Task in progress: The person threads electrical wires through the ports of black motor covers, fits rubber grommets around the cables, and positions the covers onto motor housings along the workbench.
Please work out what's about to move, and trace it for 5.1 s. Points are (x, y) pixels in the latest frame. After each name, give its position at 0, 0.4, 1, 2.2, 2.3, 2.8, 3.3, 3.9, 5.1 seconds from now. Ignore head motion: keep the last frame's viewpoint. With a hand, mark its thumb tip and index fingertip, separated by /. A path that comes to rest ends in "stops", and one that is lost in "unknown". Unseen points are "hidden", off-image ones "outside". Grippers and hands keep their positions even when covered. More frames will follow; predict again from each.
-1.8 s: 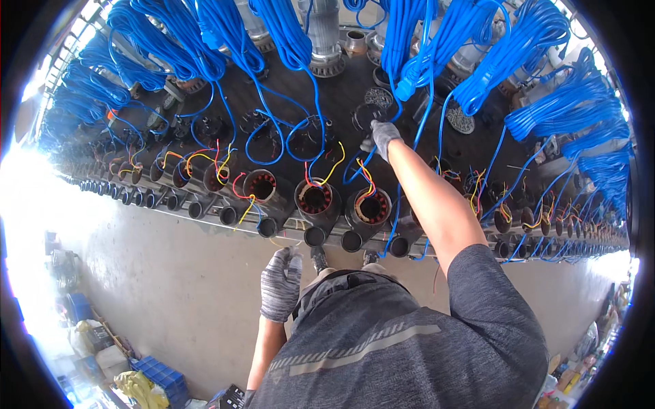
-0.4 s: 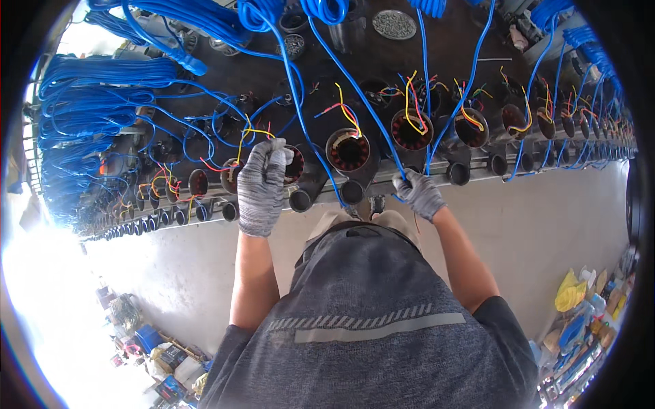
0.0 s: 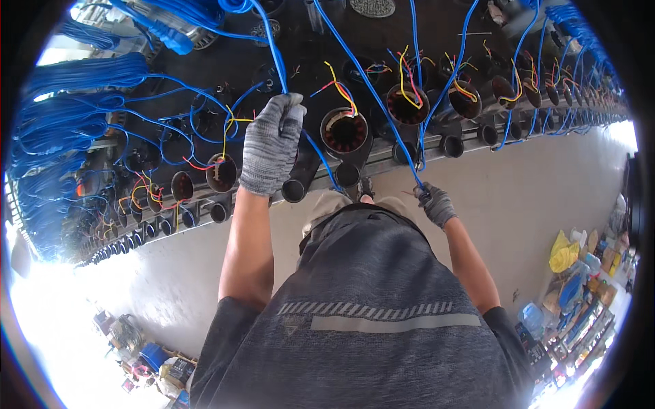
black motor cover: hidden hidden hidden (301, 87) (273, 87) (261, 162) (259, 188) (264, 193) (273, 199)
blue power cable: (286, 90) (297, 60) (323, 72) (328, 108) (358, 68) (341, 77) (308, 79) (304, 80) (299, 81)
blue power cable: (369, 87) (368, 92) (342, 61) stops
left hand: (297, 110)/(298, 101) (295, 84)/(290, 73) (372, 101)/(384, 89) (302, 75)/(303, 74) (256, 80)/(259, 75) (202, 173)/(216, 151) (193, 205)/(210, 173) (195, 204)/(211, 179) (195, 219)/(209, 180)
right hand: (414, 191)/(415, 195) (425, 195)/(424, 197) (367, 199)/(361, 190) (509, 166)/(498, 148) (549, 158)/(538, 127) (515, 81)/(502, 57) (438, 163)/(424, 137) (422, 172)/(408, 154) (388, 188)/(395, 180)

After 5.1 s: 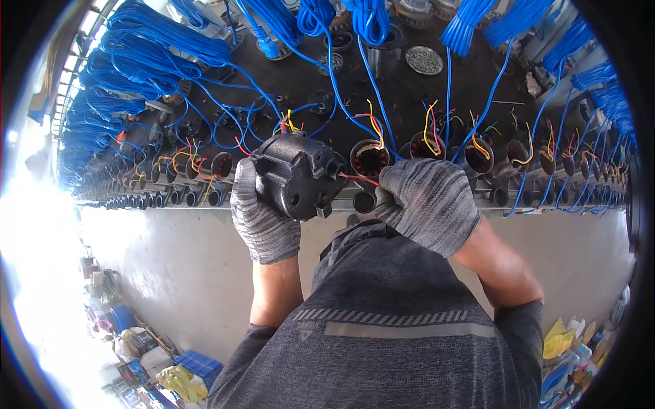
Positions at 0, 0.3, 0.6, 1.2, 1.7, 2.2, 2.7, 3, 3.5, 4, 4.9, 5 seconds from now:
black motor cover: (298, 177) (310, 180) (318, 181) (336, 190) (316, 186) (329, 187) (337, 187) (339, 187) (348, 186) (346, 191) stops
blue power cable: (345, 110) (348, 100) (350, 101) (351, 102) (358, 107) (364, 105) (363, 105) stops
left hand: (238, 166)/(257, 149) (255, 167)/(270, 153) (273, 170)/(294, 161) (296, 170)/(319, 164) (275, 170)/(299, 164) (288, 175)/(311, 167) (296, 178)/(321, 167) (293, 188)/(319, 161) (303, 189)/(332, 164) (296, 194)/(329, 170) (299, 193)/(329, 168) (294, 187)/(325, 164)
right hand: (385, 194)/(392, 188) (388, 202)/(394, 187) (382, 200)/(385, 188) (352, 178)/(342, 150) (383, 207)/(386, 184) (379, 199)/(383, 183) (374, 197)/(381, 183) (378, 197)/(388, 178) (388, 190)/(390, 170) (386, 186)/(388, 175) (383, 181)/(381, 173) (384, 183)/(383, 172)

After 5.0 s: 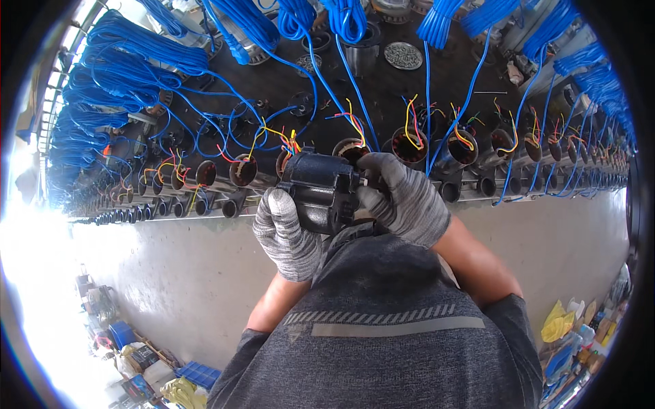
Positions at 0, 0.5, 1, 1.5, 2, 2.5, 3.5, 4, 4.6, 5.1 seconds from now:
black motor cover: (320, 192) (304, 189) (266, 142) (335, 119) (343, 108) stops
black motor cover: (421, 117) (421, 117) (421, 117) (421, 117) (421, 117) (428, 118) (439, 99) (401, 184) (330, 209) (287, 216)
blue power cable: (336, 100) (326, 94) (305, 81) (329, 78) stops
blue power cable: (359, 98) (359, 98) (359, 98) (359, 98) (359, 98) (359, 98) (359, 98) (359, 98) (359, 98) (355, 84)
left hand: (273, 192)/(304, 167) (265, 194)/(300, 171) (255, 170)/(263, 166) (247, 219)/(256, 210) (276, 203)/(285, 196) (333, 188)/(338, 182) (326, 162)/(336, 156) (373, 158)/(392, 153) (278, 177)/(306, 171) (231, 210)/(252, 205)
right hand: (366, 181)/(364, 170) (353, 188)/(358, 177) (296, 122)/(314, 133) (338, 114)/(351, 111) (369, 80)/(369, 75) (437, 111)/(431, 109) (441, 91)/(426, 73) (410, 179)/(392, 140) (344, 171)/(320, 151) (360, 94)/(363, 78)

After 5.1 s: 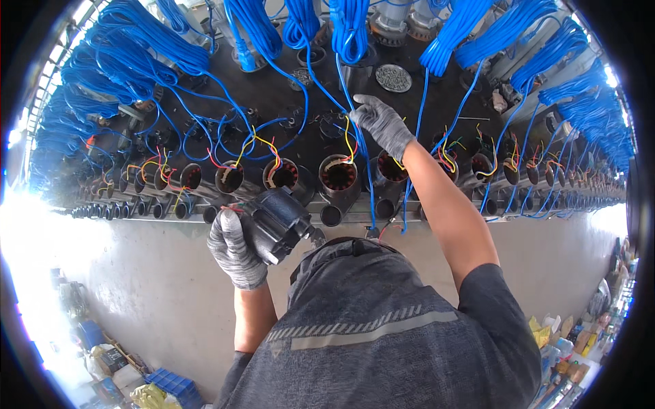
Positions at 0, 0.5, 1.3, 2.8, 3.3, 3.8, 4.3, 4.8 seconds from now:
black motor cover: (276, 224) (284, 216) (283, 196) (295, 182) (292, 184) (314, 194) (317, 207) (319, 205)
blue power cable: (350, 102) (362, 108) (379, 160) (376, 114) (374, 115) (386, 119) (377, 119) (384, 119)
left hand: (224, 212)/(243, 210) (239, 192)/(259, 194) (246, 168)/(261, 167) (243, 159)/(269, 152) (242, 162)/(267, 157) (274, 174)/(287, 177) (284, 180)/(300, 186) (288, 189)/(300, 194)
right hand: (354, 112)/(357, 97) (364, 121)/(365, 113) (444, 267)/(442, 268) (388, 217)/(387, 201) (376, 225)/(376, 212) (360, 220)/(368, 200) (360, 236)/(353, 175) (365, 219)/(373, 199)

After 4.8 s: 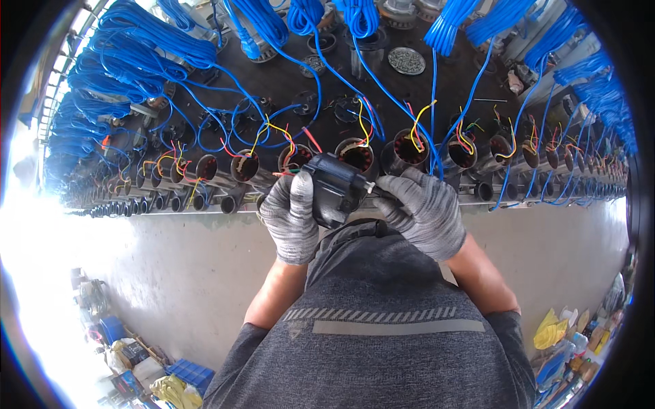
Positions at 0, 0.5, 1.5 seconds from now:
left hand: (297, 174)/(312, 180) (300, 183)/(312, 188) (305, 183)/(324, 193)

